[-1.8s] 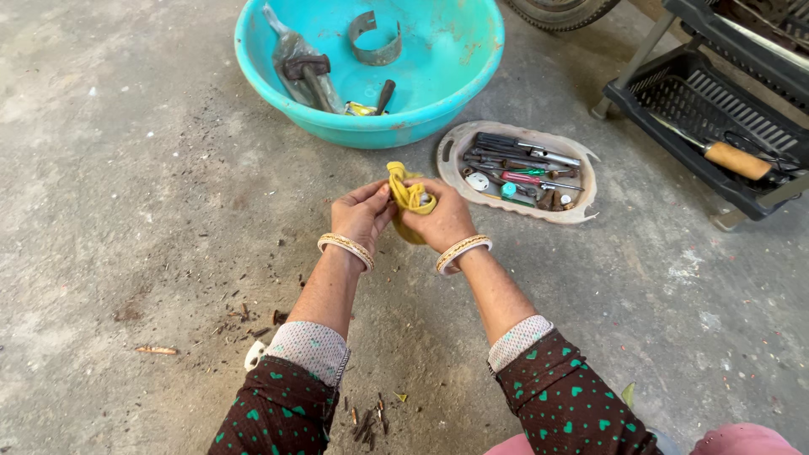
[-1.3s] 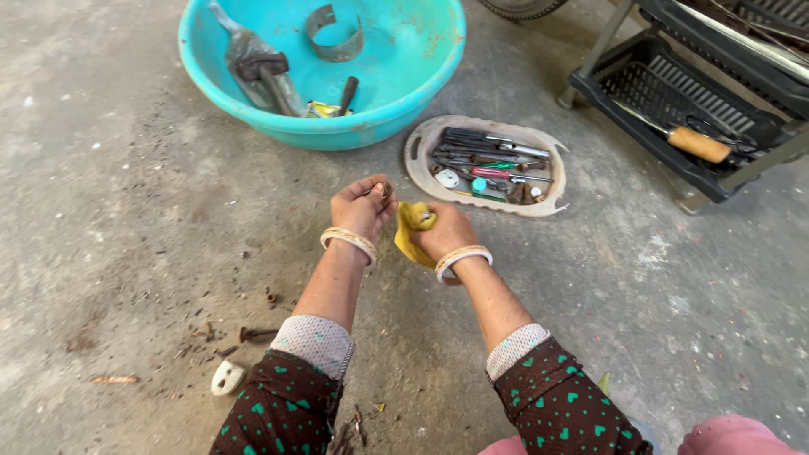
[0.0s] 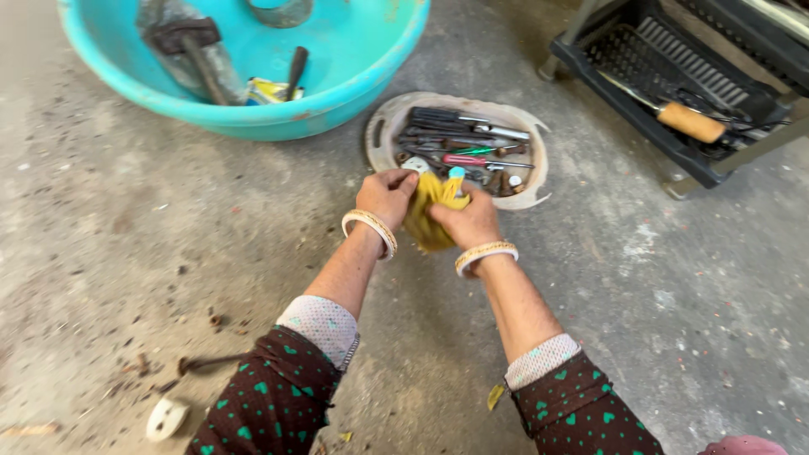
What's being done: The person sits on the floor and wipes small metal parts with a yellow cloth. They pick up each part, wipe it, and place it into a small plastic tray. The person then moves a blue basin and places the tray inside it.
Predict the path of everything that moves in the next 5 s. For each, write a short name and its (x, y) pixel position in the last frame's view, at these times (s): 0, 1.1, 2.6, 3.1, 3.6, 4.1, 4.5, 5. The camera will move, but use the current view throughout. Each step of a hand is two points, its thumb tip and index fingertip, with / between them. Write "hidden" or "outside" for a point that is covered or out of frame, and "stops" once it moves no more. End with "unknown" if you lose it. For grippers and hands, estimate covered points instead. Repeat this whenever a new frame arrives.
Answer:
yellow cloth: (432, 206) (242, 277) (324, 206) (340, 184) (345, 193) (356, 208) (339, 203) (357, 196)
left hand: (415, 174)/(413, 171) (209, 319)/(217, 309) (305, 227)/(314, 218) (302, 214)/(313, 206) (300, 209)/(315, 199) (299, 199)/(313, 191) (310, 209)/(314, 194) (332, 208)/(335, 192)
right hand: (431, 207)/(441, 186) (244, 293)/(238, 253) (313, 244)/(324, 206) (335, 214)/(347, 173) (342, 220)/(347, 182) (350, 236)/(357, 198) (335, 237)/(340, 196) (353, 229)/(360, 187)

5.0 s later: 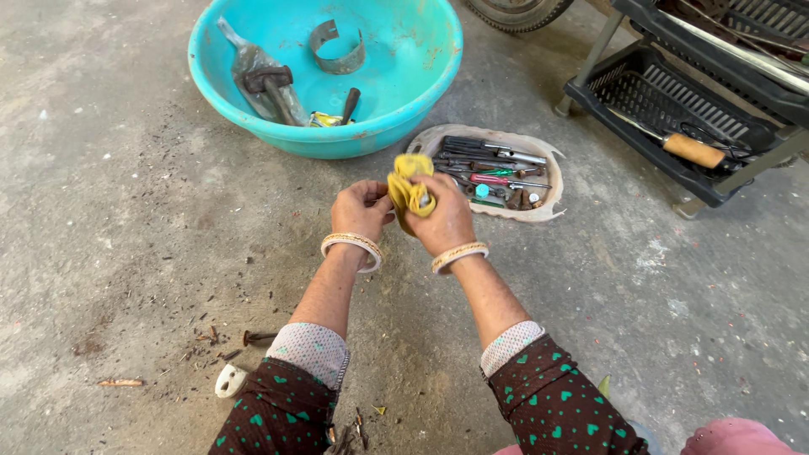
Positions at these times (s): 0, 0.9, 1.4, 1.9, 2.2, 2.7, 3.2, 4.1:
yellow cloth: (410, 188) (429, 168) (421, 171) (437, 178) (487, 228) (536, 233) (537, 229) (431, 230)
thin rusty nails: hidden (393, 185) (383, 175) (398, 176) (437, 189) (494, 199) hidden hidden
left hand: (388, 200)/(390, 188) (408, 194)/(399, 171) (405, 192)/(389, 167) (412, 186)/(399, 164) (439, 191)/(438, 180) (492, 202)/(490, 194) (486, 199)/(490, 190) (405, 229)/(406, 215)
right hand: (405, 214)/(412, 182) (424, 195)/(435, 163) (418, 202)/(421, 170) (428, 203)/(440, 176) (485, 234)/(498, 218) (540, 227)/(550, 226) (538, 225)/(548, 223) (430, 230)/(440, 224)

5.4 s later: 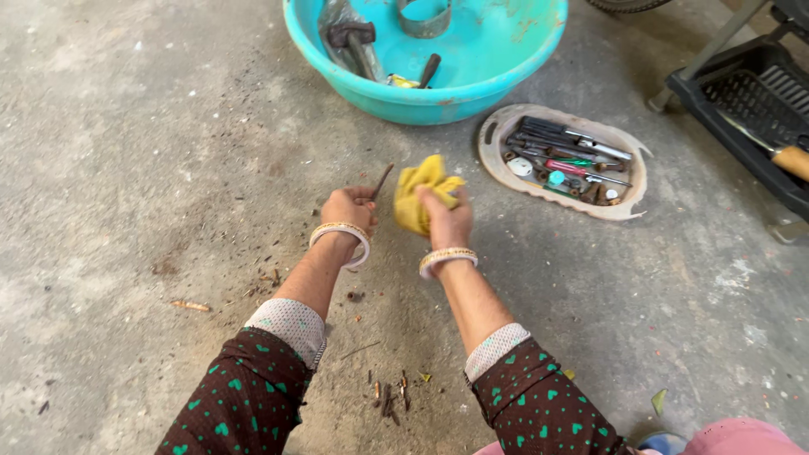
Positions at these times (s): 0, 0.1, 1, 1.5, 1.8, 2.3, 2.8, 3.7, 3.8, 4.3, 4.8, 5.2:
yellow cloth: (422, 193) (413, 201) (425, 192) (451, 174) (462, 192) (527, 184) (606, 203) (627, 243) (639, 248) outside stops
long rusty bolt: (378, 187) (407, 174) (384, 171) (399, 163) (405, 171) (455, 156) (508, 169) (521, 174) (530, 174) (637, 115) outside outside
left hand: (374, 207)/(375, 195) (393, 207)/(396, 187) (385, 179)/(396, 186) (401, 190)/(417, 184) (410, 190)/(421, 177) (455, 174)/(458, 163) (503, 174)/(505, 170) (511, 182)/(516, 172) (519, 181)/(523, 173) (617, 143)/(623, 131) outside outside
right hand: (419, 188)/(431, 181) (393, 210)/(412, 186) (395, 228)/(409, 188) (417, 191)/(438, 160) (430, 205)/(444, 171) (471, 198)/(495, 165) (518, 205)/(533, 175) (530, 220)/(546, 202) (533, 212)/(549, 196) (646, 160)/(649, 143) outside outside

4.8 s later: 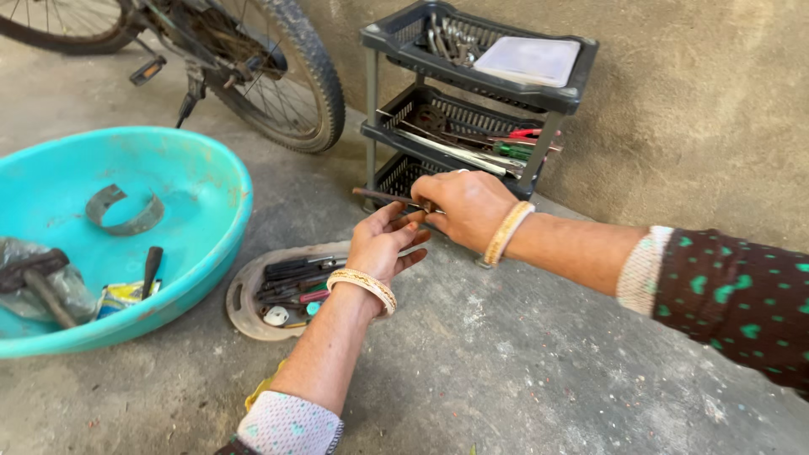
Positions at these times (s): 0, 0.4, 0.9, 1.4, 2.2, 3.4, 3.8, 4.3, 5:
yellow cloth: (262, 389) (262, 389) hidden hidden hidden outside outside outside outside
long rusty bolt: (392, 198) (432, 190) (453, 140) (450, 125) (457, 134) hidden hidden hidden hidden
small metal nut: hidden hidden hidden hidden hidden hidden outside outside (128, 454)
left hand: (413, 226)/(405, 204) (450, 226)/(437, 200) (455, 199)/(445, 169) (452, 193)/(454, 152) (414, 246)/(403, 201) (225, 411)/(227, 380) outside/(177, 429) outside (123, 451)/(134, 434)
right hand: (426, 219)/(424, 202) (461, 218)/(461, 196) (465, 172)/(470, 163) (469, 145)/(466, 138) (407, 209)/(399, 185) outside/(238, 371) (251, 437)/(220, 397) outside outside/(178, 442)

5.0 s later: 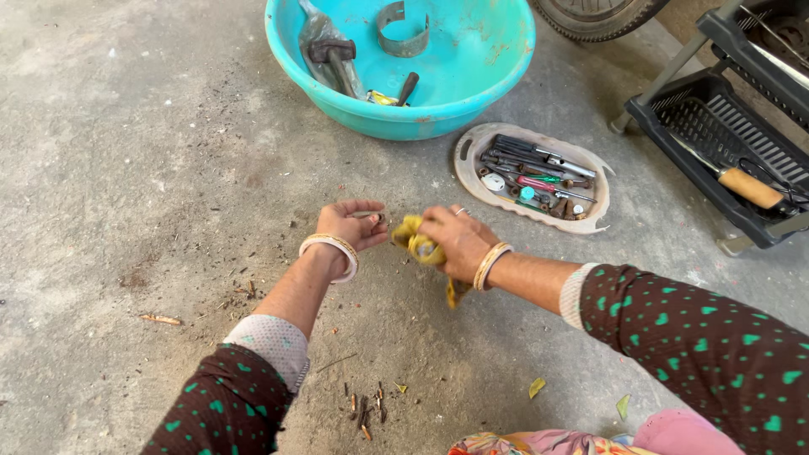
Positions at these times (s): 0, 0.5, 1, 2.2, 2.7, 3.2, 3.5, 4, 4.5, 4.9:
yellow cloth: (425, 249) (419, 230) (422, 215) (428, 209) (437, 219) (437, 215) (446, 218) (428, 206) (436, 218) (435, 211)
small metal nut: (378, 219) (384, 201) (385, 199) hidden (406, 182) (404, 188) (402, 191) (399, 180) stops
left hand: (374, 215)/(380, 208) (378, 203)/(383, 194) (385, 206)/(379, 187) (413, 192)/(415, 181) (402, 185)/(408, 179) (401, 185)/(407, 182) (395, 187)/(404, 181) (395, 180)/(401, 181) stops
right hand: (431, 265)/(412, 232) (425, 253)/(414, 213) (423, 234)/(416, 182) (429, 229)/(406, 174) (433, 233)/(408, 173) (439, 226)/(417, 177) (447, 234)/(431, 191) (425, 219)/(415, 170) (440, 229)/(412, 195) (438, 218)/(409, 180)

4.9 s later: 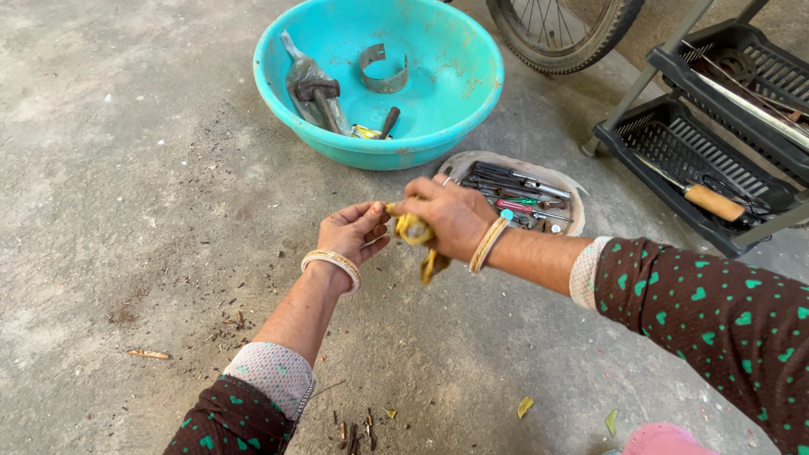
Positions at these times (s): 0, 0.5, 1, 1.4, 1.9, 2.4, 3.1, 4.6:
yellow cloth: (416, 235) (410, 232) (415, 216) (412, 208) (409, 249) (430, 243) (554, 255) (435, 186)
small metal nut: (383, 207) (384, 204) (388, 207) hidden hidden hidden (474, 219) hidden
left hand: (377, 207)/(383, 206) (377, 205)/(383, 202) (380, 205)/(388, 199) (382, 207)/(391, 197) (381, 188)/(408, 211) (405, 206)/(420, 221) (486, 217)/(485, 216) (423, 198)/(425, 210)
right hand: (420, 242)/(391, 207) (414, 243)/(395, 207) (418, 232)/(400, 187) (414, 226)/(404, 179) (420, 268)/(402, 214) (446, 254)/(424, 224) (555, 253)/(567, 232) (437, 190)/(446, 158)

